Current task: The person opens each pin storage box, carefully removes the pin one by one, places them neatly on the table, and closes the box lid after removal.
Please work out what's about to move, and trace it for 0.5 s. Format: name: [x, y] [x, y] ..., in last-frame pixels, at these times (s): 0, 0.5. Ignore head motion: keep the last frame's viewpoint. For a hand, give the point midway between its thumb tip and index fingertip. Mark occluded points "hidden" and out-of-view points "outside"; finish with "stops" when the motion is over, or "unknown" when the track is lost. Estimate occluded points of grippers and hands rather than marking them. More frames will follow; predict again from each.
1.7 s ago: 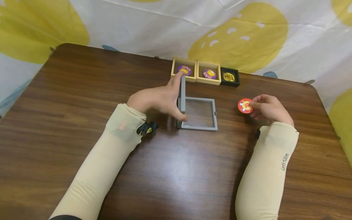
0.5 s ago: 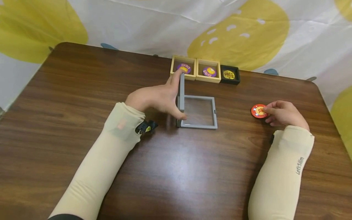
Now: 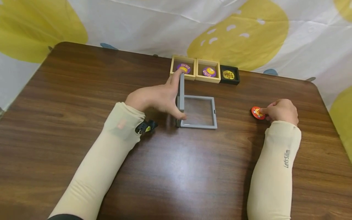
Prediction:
right hand: [254, 112] [245, 101]

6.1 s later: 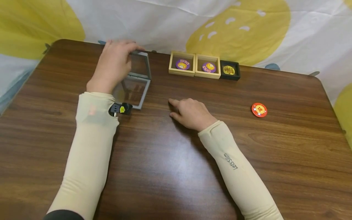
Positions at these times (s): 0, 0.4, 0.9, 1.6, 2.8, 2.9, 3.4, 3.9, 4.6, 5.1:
left hand: [135, 55] [164, 59] [181, 82] [181, 85] [179, 87] [179, 86] [177, 86] [176, 83] stops

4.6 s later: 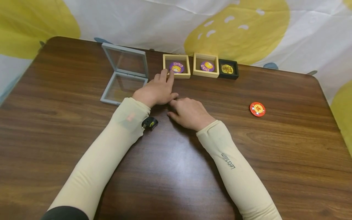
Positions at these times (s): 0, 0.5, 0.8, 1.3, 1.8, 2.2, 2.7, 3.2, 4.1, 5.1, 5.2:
cream display box with purple pin: [177, 66] [176, 67] [178, 71] [177, 74] [178, 79] [180, 85] [180, 85] [181, 87] [179, 88] stops
left hand: [173, 83] [172, 84] [172, 87] [169, 92] [167, 93] [168, 95] [168, 94] [167, 96] [167, 96] [178, 97] [178, 97]

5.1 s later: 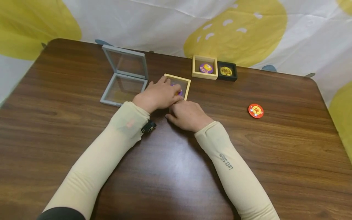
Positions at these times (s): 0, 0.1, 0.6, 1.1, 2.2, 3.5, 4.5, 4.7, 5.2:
left hand: [178, 98] [177, 99] [171, 100] [170, 103] [169, 102] [173, 101] [183, 88] [182, 87] [177, 91]

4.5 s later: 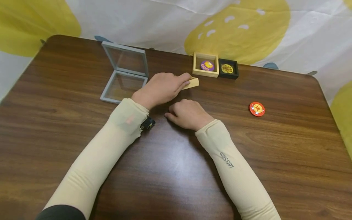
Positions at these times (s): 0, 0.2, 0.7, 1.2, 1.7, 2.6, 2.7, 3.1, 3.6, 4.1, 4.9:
cream display box with purple pin: [183, 84] [181, 88] [177, 92] [176, 92] [179, 86] [170, 83] [170, 84] [172, 88] [170, 88] [173, 90] [177, 90]
left hand: [184, 86] [183, 85] [177, 89] [172, 102] [176, 91] [168, 78] [169, 76] [172, 70] [173, 72] [173, 83] [177, 91]
right hand: [169, 116] [169, 116] [168, 117] [168, 116] [168, 116] [168, 116] [168, 116] [169, 117] [170, 115] [170, 115] [183, 94]

